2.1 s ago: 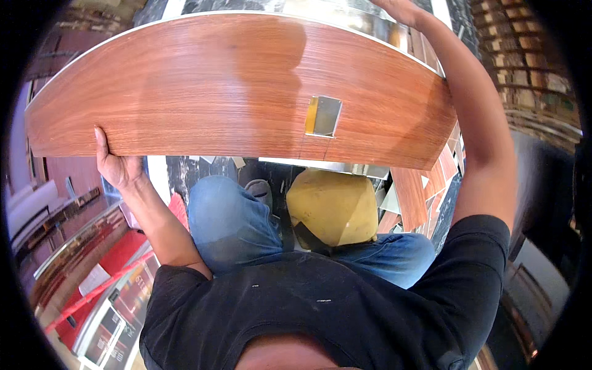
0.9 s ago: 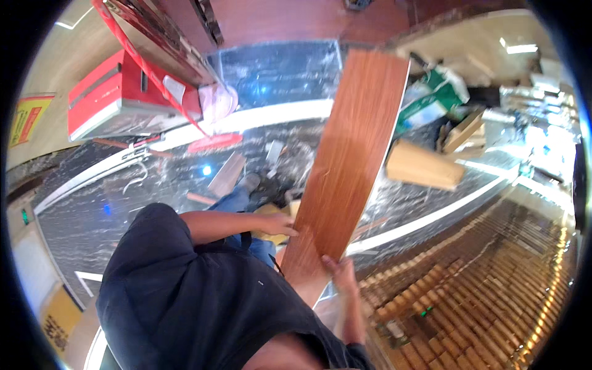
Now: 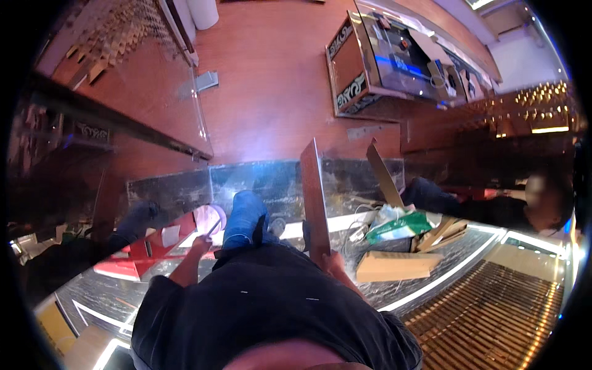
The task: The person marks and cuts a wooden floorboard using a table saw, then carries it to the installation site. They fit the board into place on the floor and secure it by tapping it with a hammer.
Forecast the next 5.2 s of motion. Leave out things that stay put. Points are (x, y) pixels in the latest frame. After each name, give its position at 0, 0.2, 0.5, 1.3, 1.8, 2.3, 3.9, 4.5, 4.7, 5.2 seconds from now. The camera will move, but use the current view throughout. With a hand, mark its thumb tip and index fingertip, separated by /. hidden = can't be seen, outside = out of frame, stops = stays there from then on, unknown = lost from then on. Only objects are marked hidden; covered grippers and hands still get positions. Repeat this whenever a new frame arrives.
wooden floorboard with square cutout: (317, 217) (318, 169) (314, 125) (320, 3) outside outside (462, 38) (474, 39) (477, 46) (476, 46)
left hand: (210, 244)/(208, 244) (208, 220)/(207, 221) (205, 93)/(205, 92) (218, 23)/(217, 24) outside outside (475, 12)/(478, 10) (474, 38)/(474, 38) stops
right hand: (320, 255)/(325, 256) (324, 208)/(329, 212) (317, 157)/(321, 163) (324, 9)/(327, 13) outside/(339, 3) outside (463, 33)/(463, 36) (477, 42)/(477, 42) (484, 46)/(484, 46) (477, 63)/(476, 65)

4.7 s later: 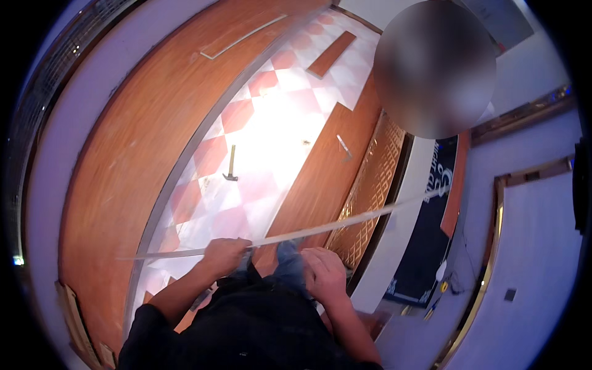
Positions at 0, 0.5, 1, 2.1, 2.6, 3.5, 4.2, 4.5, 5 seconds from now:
wooden floorboard with square cutout: (282, 238) (279, 143) (275, 129) (302, 133) (247, 132) (280, 197) (269, 193) stops
left hand: (246, 250)/(247, 245) (245, 195)/(241, 193) (264, 164)/(260, 166) (306, 122)/(298, 122) (363, 129)/(371, 134) (273, 224)/(273, 221) (272, 216)/(277, 213) stops
right hand: (308, 261)/(306, 253) (333, 226)/(334, 226) (359, 160)/(365, 168) (320, 82)/(319, 76) (259, 89)/(260, 82) (295, 152)/(292, 152) (295, 137)/(287, 140) (287, 147)/(284, 146) (287, 147)/(292, 142)

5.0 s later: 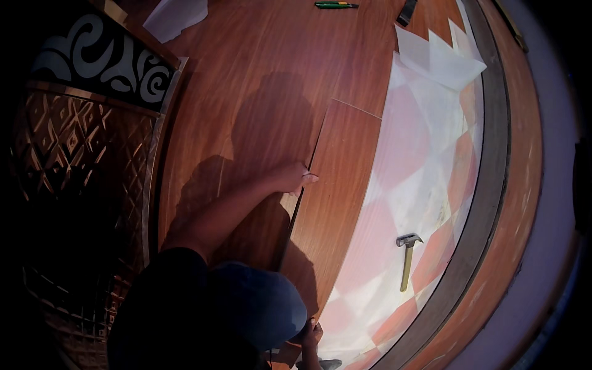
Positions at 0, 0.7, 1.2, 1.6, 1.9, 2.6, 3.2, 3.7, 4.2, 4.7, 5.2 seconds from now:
wooden floorboard with square cutout: (326, 217) (325, 217) (329, 215) (330, 211) (330, 211) (323, 211) (300, 242) (295, 265) (294, 274) (285, 283) (277, 281)
left hand: (317, 177)/(298, 189) (316, 175)/(304, 180) (319, 162)/(321, 141) (317, 161)/(320, 143) (317, 160)/(320, 143) (317, 161)/(320, 145) (316, 159)/(322, 141) (298, 209)/(309, 171) (315, 223)/(322, 194) (314, 286)/(325, 287) (317, 284)/(325, 284)
right hand: (313, 319)/(306, 326) (315, 324)/(311, 333) (317, 327)/(312, 332) (316, 326)/(311, 330) (312, 325)/(306, 330) (297, 328)/(306, 323) (295, 315)/(301, 317) (295, 309)/(311, 309) (296, 310)/(313, 309) (294, 309)/(310, 309) (283, 348)/(291, 346)

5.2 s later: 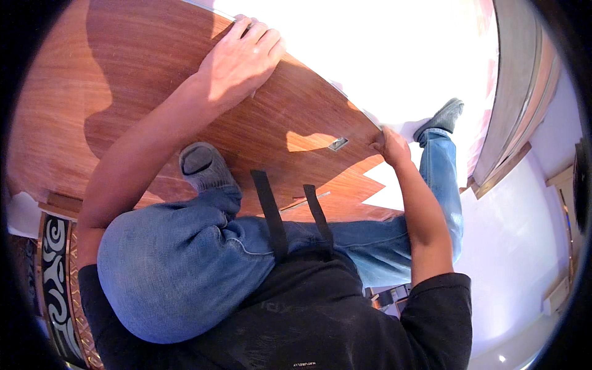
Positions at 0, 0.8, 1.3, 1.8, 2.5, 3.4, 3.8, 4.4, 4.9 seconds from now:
wooden floorboard with square cutout: (259, 97) (209, 23) (212, 15) (226, 22) (216, 11) (178, 35) (202, 59) (230, 90) (225, 79)
left hand: (266, 54)/(276, 40) (305, 44)/(304, 40) (320, 45)/(320, 40) (324, 45)/(329, 37) (319, 46)/(321, 39) outside outside (239, 26)/(242, 18) (186, 19)/(191, 5)

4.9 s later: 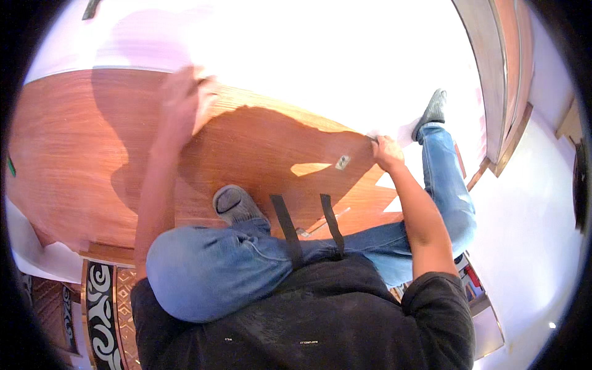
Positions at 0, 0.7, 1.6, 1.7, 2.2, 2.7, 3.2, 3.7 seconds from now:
wooden floorboard with square cutout: (240, 129) (176, 114) (140, 66) stops
claw hammer with yellowish handle: (92, 7) (92, 7) outside outside outside outside outside outside
left hand: (202, 90)/(203, 78) (82, 164)/(71, 164) (96, 236)/(92, 226) (97, 299)/(92, 289) outside outside outside outside
right hand: (373, 141)/(378, 134) (190, 106)/(177, 78) outside outside outside outside outside outside

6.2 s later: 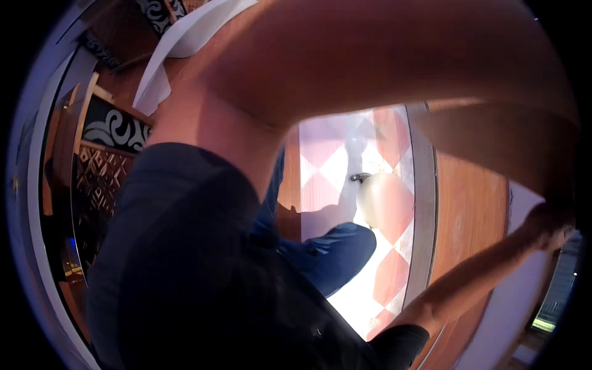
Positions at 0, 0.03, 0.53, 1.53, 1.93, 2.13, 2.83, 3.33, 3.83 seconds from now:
plain wooden floorboard with grey underside: (523, 153) (521, 168) (409, 145) (323, 164) (318, 149) (318, 149) (316, 146) (315, 139) (315, 136)
white foam underlay piece: hidden hidden (337, 65) (372, 81) stops
left hand: (539, 95)/(508, 74) (530, 88)/(498, 69) (317, 72)/(303, 67) (297, 89)/(291, 87) (296, 93)/(294, 101) (295, 91)/(292, 100) (294, 93)/(289, 101) (293, 91)/(294, 81) (293, 90)/(295, 82)
right hand: (561, 202)/(568, 201) (558, 194)/(562, 194) (421, 209)/(415, 224) (348, 222)/(342, 239) (347, 200)/(342, 217) (345, 199)/(341, 217) (346, 198)/(342, 217) (348, 202)/(344, 221) (349, 202)/(344, 223)

